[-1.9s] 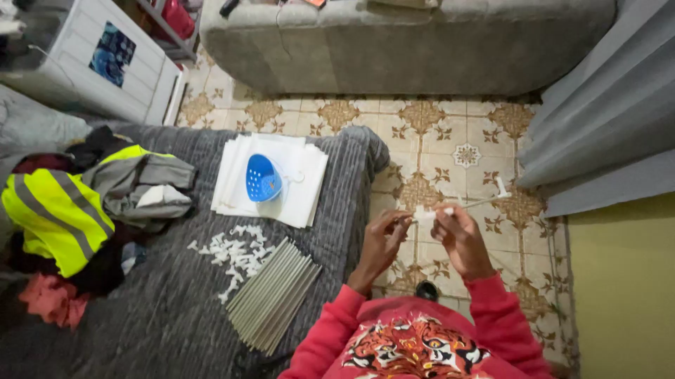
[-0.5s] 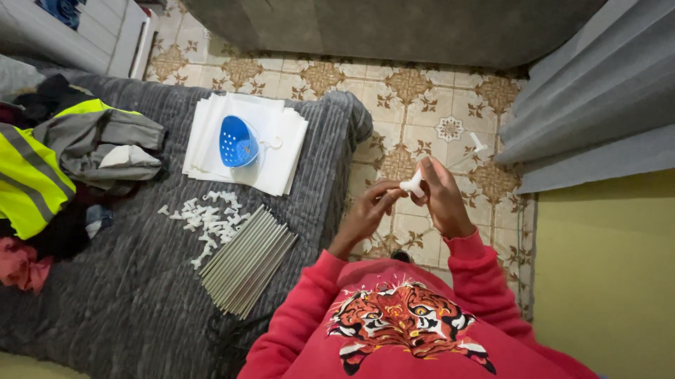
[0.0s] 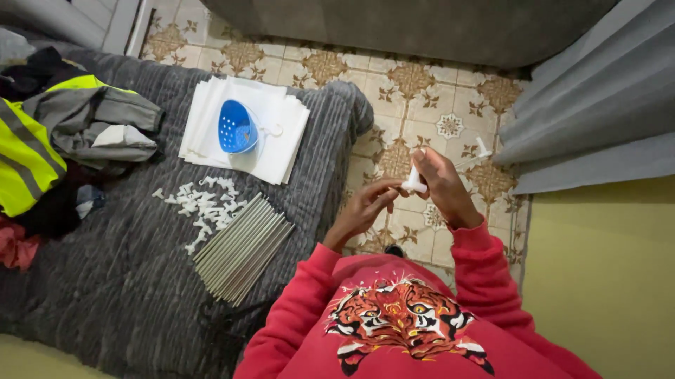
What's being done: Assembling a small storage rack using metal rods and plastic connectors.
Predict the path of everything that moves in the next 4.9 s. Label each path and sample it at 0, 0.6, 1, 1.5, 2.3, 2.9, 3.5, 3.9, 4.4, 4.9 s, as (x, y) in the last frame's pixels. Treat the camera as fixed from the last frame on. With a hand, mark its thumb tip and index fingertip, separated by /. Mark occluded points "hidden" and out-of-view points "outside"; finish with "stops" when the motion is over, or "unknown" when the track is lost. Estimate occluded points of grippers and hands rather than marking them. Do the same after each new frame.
white plastic corner connector: (413, 182) (406, 190) (408, 189) (396, 169) (390, 174) (393, 178) (392, 162) (392, 161) (395, 160) (393, 165)
partly assembled rack frame of rods and connectors: (456, 168) (454, 177) (456, 179) (459, 179) (458, 182) (453, 210) (441, 230) (445, 231) stops
left hand: (394, 193)/(405, 186) (381, 183)/(404, 195) (380, 181)/(406, 197) (386, 186)/(402, 199) (395, 195)/(406, 200) (386, 186)/(392, 202) (385, 171)/(392, 181) (385, 170)/(392, 180) (389, 170)/(396, 180) (383, 174)/(387, 198)
right hand: (419, 151)/(416, 171) (400, 167)/(405, 181) (399, 164)/(402, 180) (391, 170)/(403, 179) (384, 178)/(397, 185) (391, 167)/(393, 178) (392, 183)/(391, 168) (394, 178)/(389, 169) (398, 176)/(391, 173) (399, 182)/(396, 164)

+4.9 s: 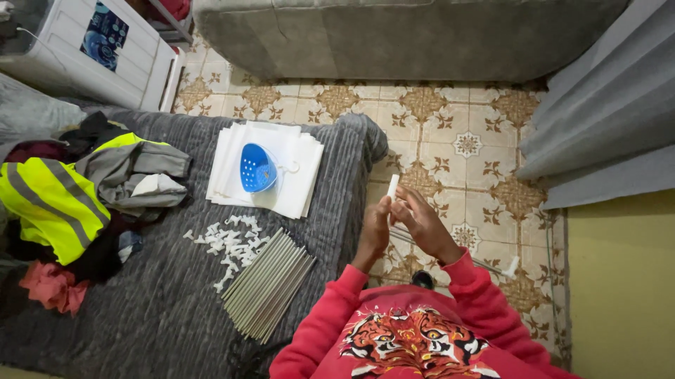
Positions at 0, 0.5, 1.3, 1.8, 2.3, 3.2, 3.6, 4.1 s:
white plastic corner connector: (392, 189) (390, 188) (390, 183) (391, 178) (398, 183) (355, 183) (354, 179) (388, 192)
partly assembled rack frame of rods and connectors: (454, 253) (452, 250) (455, 246) (451, 238) (466, 230) (428, 227) (427, 224) (428, 232)
left hand: (384, 198)/(392, 221) (385, 197)/(393, 213) (384, 192)/(392, 212) (386, 188)/(391, 209) (397, 191)/(411, 199) (344, 188)/(364, 198) (342, 184)/(364, 192) (375, 194)/(395, 199)
right hand: (397, 205)/(396, 187) (396, 205)/(385, 195) (399, 199)/(387, 193) (401, 193)/(387, 190) (414, 201)/(410, 189) (531, 260)/(549, 238) (511, 263)/(505, 247) (433, 251)/(434, 230)

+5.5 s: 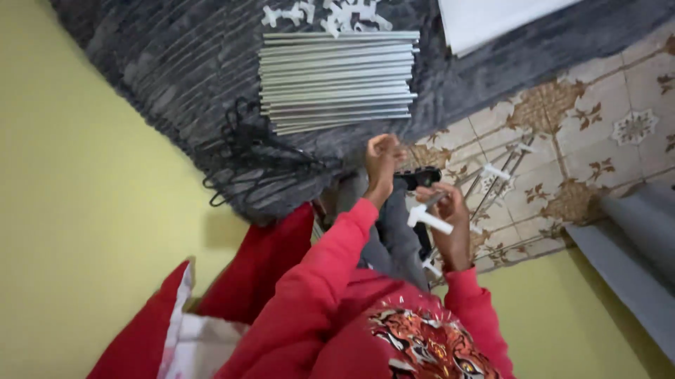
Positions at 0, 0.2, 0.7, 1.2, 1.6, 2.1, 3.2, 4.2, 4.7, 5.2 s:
white plastic corner connector: (426, 218) (414, 214) (417, 209) (425, 207) (453, 215) (484, 223) (606, 274) outside outside outside
partly assembled rack frame of rods and connectors: (483, 195) (478, 181) (473, 178) (477, 181) (493, 188) (531, 217) (576, 328) (616, 370) (582, 307) (561, 276)
silver metal rod: hidden hidden (344, 110) (335, 119) (340, 137) (424, 141) (657, 283) outside outside (660, 322)
left hand: (397, 138)/(391, 136) (383, 108)/(381, 112) (380, 106)/(383, 114) (363, 119)/(364, 119) (363, 141)/(364, 142) (438, 175)/(441, 179) (604, 348)/(613, 332) (635, 340)/(647, 335) (643, 284)/(646, 293) (596, 237)/(627, 248)
right hand: (432, 199)/(436, 184) (420, 196)/(425, 181) (419, 191)/(425, 176) (425, 188)/(432, 175) (448, 198)/(455, 181) (481, 217)/(489, 194) (570, 280)/(562, 249) outside/(639, 325) (616, 332)/(623, 331) (601, 310)/(599, 298)

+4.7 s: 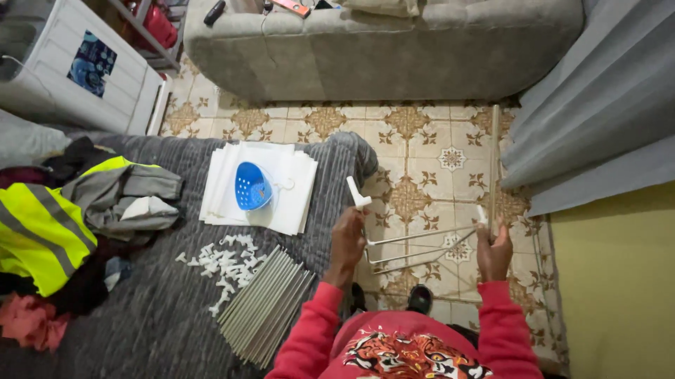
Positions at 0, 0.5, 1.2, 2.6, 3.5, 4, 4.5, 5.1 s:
white plastic corner connector: (358, 195) (341, 196) (335, 196) (319, 200) (265, 204) (221, 145) (161, 153) (154, 237)
partly assembled rack frame of rods and connectors: (417, 245) (410, 247) (400, 246) (399, 247) (413, 229) (394, 223) (379, 225) (369, 248)
silver metal rod: (494, 174) (510, 190) (470, 211) (474, 226) (528, 192) (517, 180) (497, 176) (469, 181)
left hand: (359, 219)/(361, 220) (343, 229)/(344, 219) (339, 221)/(340, 219) (326, 214)/(328, 219) (327, 211)/(306, 196) (396, 241)/(396, 235) (435, 242)/(430, 234) (448, 255)/(440, 234)
right hand: (480, 225)/(494, 218) (488, 225)/(486, 222) (465, 239)/(459, 236) (465, 244)/(462, 246) (486, 224)/(480, 222) (485, 216)/(479, 218) (466, 222)/(458, 222) (453, 230)/(443, 234)

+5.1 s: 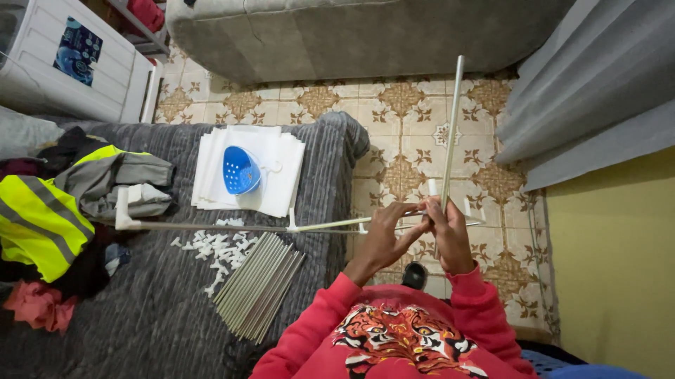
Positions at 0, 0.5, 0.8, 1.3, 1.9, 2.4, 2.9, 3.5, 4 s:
white plastic corner connector: (123, 214) (156, 279) (178, 305) (153, 143) (151, 227) (178, 196) (163, 188) (186, 179) (198, 155)
partly assembled rack frame of rods and connectors: (348, 223) (357, 239) (362, 245) (369, 217) (373, 232) (378, 220) (383, 228) (400, 232) (406, 225)
silver metal rod: (450, 153) (408, 146) (400, 152) (324, 163) (322, 169) (323, 169) (327, 169) (335, 171) (339, 161)
left hand: (424, 229)/(418, 208) (427, 217)/(419, 198) (422, 215)/(418, 203) (365, 190)/(368, 183) (361, 189)/(361, 181) (367, 191)/(367, 183) (382, 197)/(378, 188) (399, 197)/(395, 190) (399, 196)/(397, 188)
right hand: (432, 203)/(423, 208) (416, 216)/(410, 206) (411, 218)/(405, 210) (416, 220)/(409, 206) (415, 218)/(408, 210) (415, 221)/(409, 210) (418, 221)/(412, 207) (427, 216)/(423, 204) (425, 213)/(422, 200)

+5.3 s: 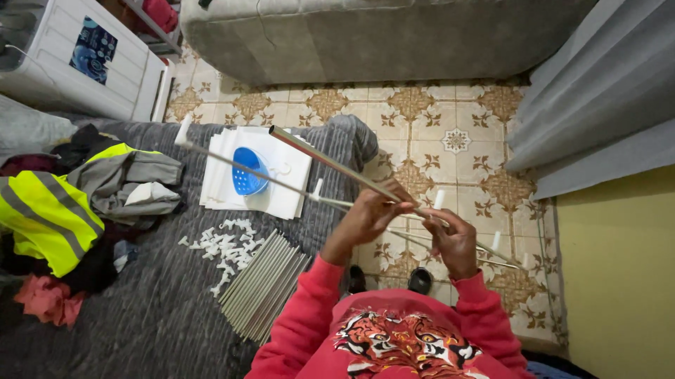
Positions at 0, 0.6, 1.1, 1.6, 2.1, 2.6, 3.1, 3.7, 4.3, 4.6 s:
white plastic corner connector: (184, 134) (211, 149) (242, 177) (253, 210) (285, 220) (301, 212) (313, 213) (316, 209) (310, 204) (322, 206)
partly assembled rack frame of rods and connectors: (399, 224) (366, 207) (376, 230) (381, 233) (392, 234) (396, 239) (393, 236) (391, 232) (388, 230) (396, 229)
silver metal rod: (350, 174) (413, 215) (494, 214) (479, 235) (503, 235) (515, 233) (508, 249) (494, 230) (487, 231) (495, 230)
left hand: (408, 205)/(410, 200) (410, 220)/(413, 206) (315, 209)/(316, 213) (333, 232)/(314, 242) (327, 216)/(323, 218) (333, 216)/(333, 222) (334, 213)/(334, 217) (343, 217)/(337, 210) (324, 196)/(324, 193) (338, 217)/(334, 190)
right hand: (428, 221)/(425, 211) (436, 220)/(428, 219) (449, 223)/(443, 223) (451, 230)/(447, 233) (461, 231)/(456, 226) (464, 233)/(473, 225) (466, 233)/(475, 235) (501, 204)/(499, 202) (539, 220)/(504, 208) (542, 215)/(518, 213)

